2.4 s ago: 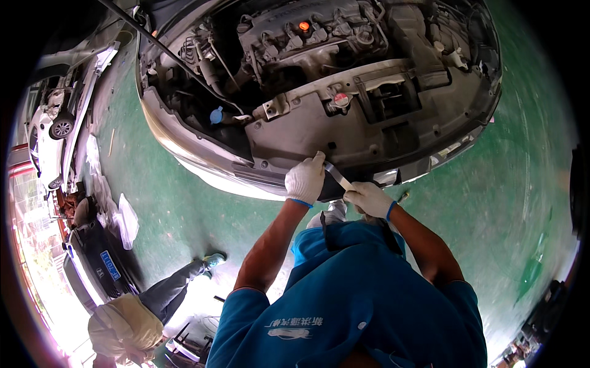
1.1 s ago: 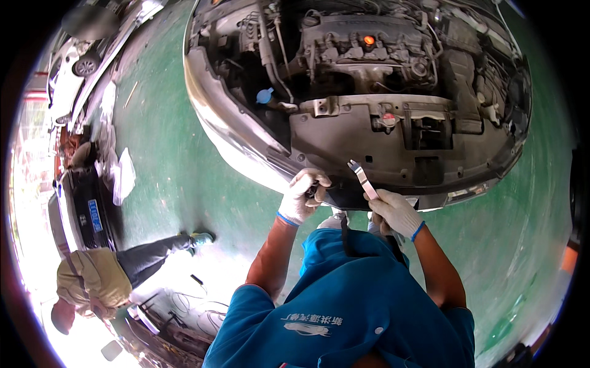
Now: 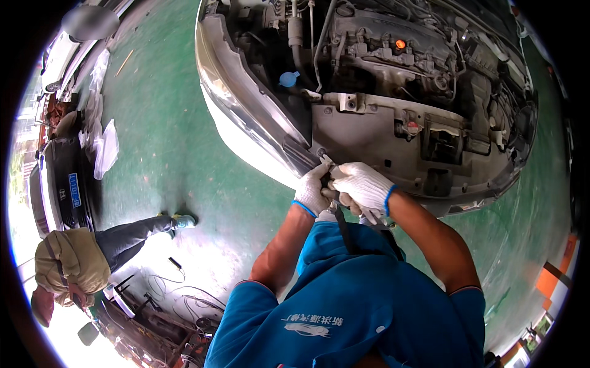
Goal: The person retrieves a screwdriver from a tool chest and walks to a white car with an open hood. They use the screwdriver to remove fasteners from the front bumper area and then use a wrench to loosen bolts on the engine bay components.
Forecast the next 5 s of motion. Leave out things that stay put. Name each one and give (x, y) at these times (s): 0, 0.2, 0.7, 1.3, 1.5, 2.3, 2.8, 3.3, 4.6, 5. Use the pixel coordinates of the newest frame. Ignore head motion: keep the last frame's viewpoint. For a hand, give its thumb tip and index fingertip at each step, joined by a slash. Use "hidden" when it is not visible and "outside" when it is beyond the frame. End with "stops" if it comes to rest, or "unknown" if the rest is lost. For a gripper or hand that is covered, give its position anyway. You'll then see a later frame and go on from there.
metal forked clip pry tool: (339, 177) (340, 176) (339, 177) (343, 176) (341, 172) (353, 166) (334, 164) (371, 170) (342, 122) (337, 130)
handful of black plastic clips: (325, 184) (325, 181) hidden hidden hidden hidden hidden (293, 171) hidden hidden
left hand: (325, 162)/(332, 166) (326, 160)/(331, 165) (328, 161)/(332, 177) (332, 163)/(330, 175) (319, 155)/(315, 149) (317, 155)/(317, 146) (318, 153)/(317, 148) (284, 161)/(294, 151) (341, 127)/(345, 137) (342, 133)/(346, 142)
right hand: (334, 180)/(336, 188) (338, 179)/(337, 184) (343, 186)/(334, 184) (348, 187)/(340, 174) (347, 185)/(337, 173) (360, 179)/(356, 172) (344, 176)/(345, 170) (376, 185)/(375, 173) (347, 134)/(344, 135) (347, 149)/(346, 131)

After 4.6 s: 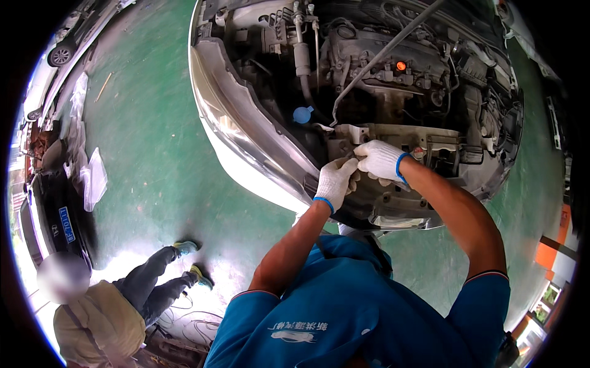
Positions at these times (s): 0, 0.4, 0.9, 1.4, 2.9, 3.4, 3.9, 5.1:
metal forked clip pry tool: (356, 155) (348, 160) (347, 158) (354, 161) (346, 152) (342, 151) (343, 149) (387, 173)
left hand: (356, 161)/(359, 169) (356, 166)/(359, 173) (355, 165)/(355, 166) (350, 166)/(352, 169) (339, 147)/(335, 144) (337, 150)/(335, 141) (335, 146)/(333, 140) (344, 151)/(345, 148)
right hand: (362, 167)/(357, 166) (360, 178)/(357, 160) (357, 175)/(355, 157) (361, 174)/(359, 158) (358, 168)/(352, 151) (354, 170)/(350, 151) (350, 163)/(348, 154) (390, 196)/(395, 171)

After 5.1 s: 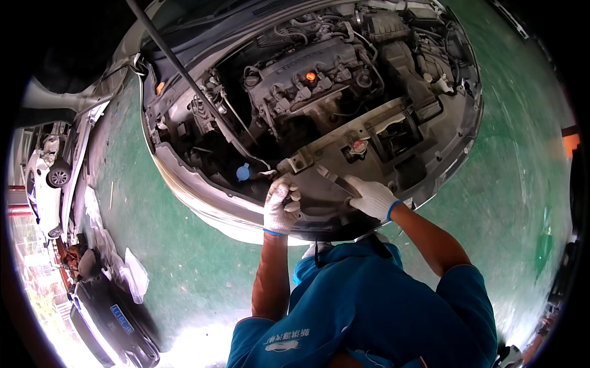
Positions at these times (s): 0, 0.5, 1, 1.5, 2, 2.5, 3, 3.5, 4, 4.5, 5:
metal forked clip pry tool: (339, 181) (338, 164) (337, 164) (339, 156) (334, 165) (334, 166) (335, 164) stops
left hand: (283, 186)/(285, 182) (326, 174)/(326, 172) (332, 171)/(331, 166) (333, 167)/(334, 162) (329, 167)/(329, 161) (323, 161)/(313, 150) (327, 161)/(317, 151) (328, 162)/(317, 151) (328, 164)/(318, 151) (327, 165)/(316, 151) (317, 153)/(314, 150)
right hand: (351, 199)/(347, 175) (354, 178)/(347, 163) (354, 172)/(347, 162) (349, 160)/(345, 156) (350, 181)/(344, 167) (347, 182)/(341, 167) (352, 178)/(345, 165) (350, 166)/(346, 162) (351, 179)/(344, 166) stops

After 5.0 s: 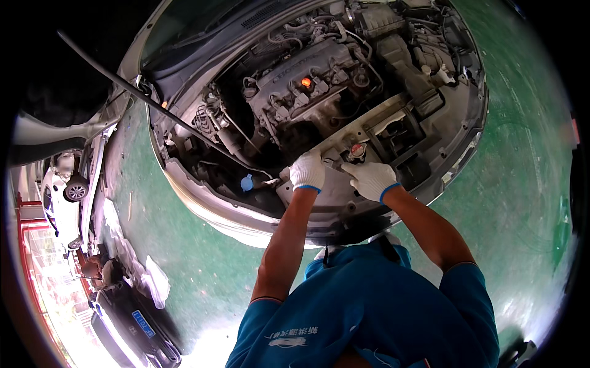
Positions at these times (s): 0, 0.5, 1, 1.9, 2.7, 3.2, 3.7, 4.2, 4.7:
metal forked clip pry tool: (336, 166) (331, 164) (330, 166) (358, 186) (394, 184) (409, 150) (397, 149) (414, 164) (413, 166)
dusty black plastic radiator cover: (374, 161) (374, 161) (374, 161) (374, 161) (374, 161) (374, 161) (386, 177) (402, 199) (382, 219)
handful of black plastic clips: hidden hidden hidden (292, 195) (275, 229) (290, 245) hidden hidden hidden
left hand: (318, 158)/(316, 156) (316, 160)/(315, 158) (317, 158)/(315, 156) (281, 185)/(289, 174) (270, 216)/(277, 212) (288, 232)/(292, 228) (295, 251)/(299, 244) (299, 257)/(303, 251) (295, 271)/(298, 265)
right hand: (355, 181)/(348, 169) (351, 179)/(341, 166) (349, 184)/(339, 172) (368, 203)/(367, 183) (395, 205)/(398, 194) (420, 162)/(416, 152) (408, 149)/(407, 148) (427, 161)/(426, 161) (429, 166)/(429, 164)

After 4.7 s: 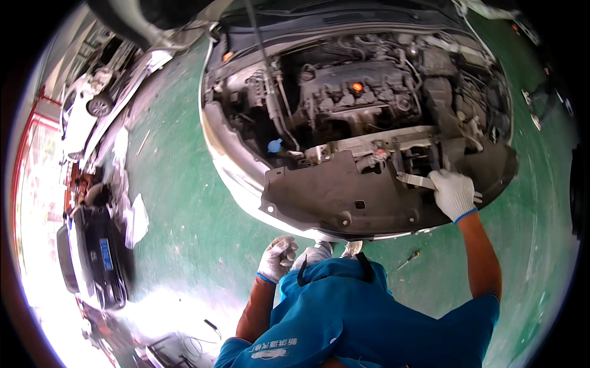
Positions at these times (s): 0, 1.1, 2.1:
metal forked clip pry tool: (425, 182) (409, 108) hidden
dusty black plastic radiator cover: (392, 193) (383, 104) hidden
left hand: (284, 243)/(289, 239) (250, 264)/(253, 262) (239, 257)/(246, 254)
right hand: (439, 187)/(439, 184) (417, 114)/(417, 112) (349, 169)/(342, 157)

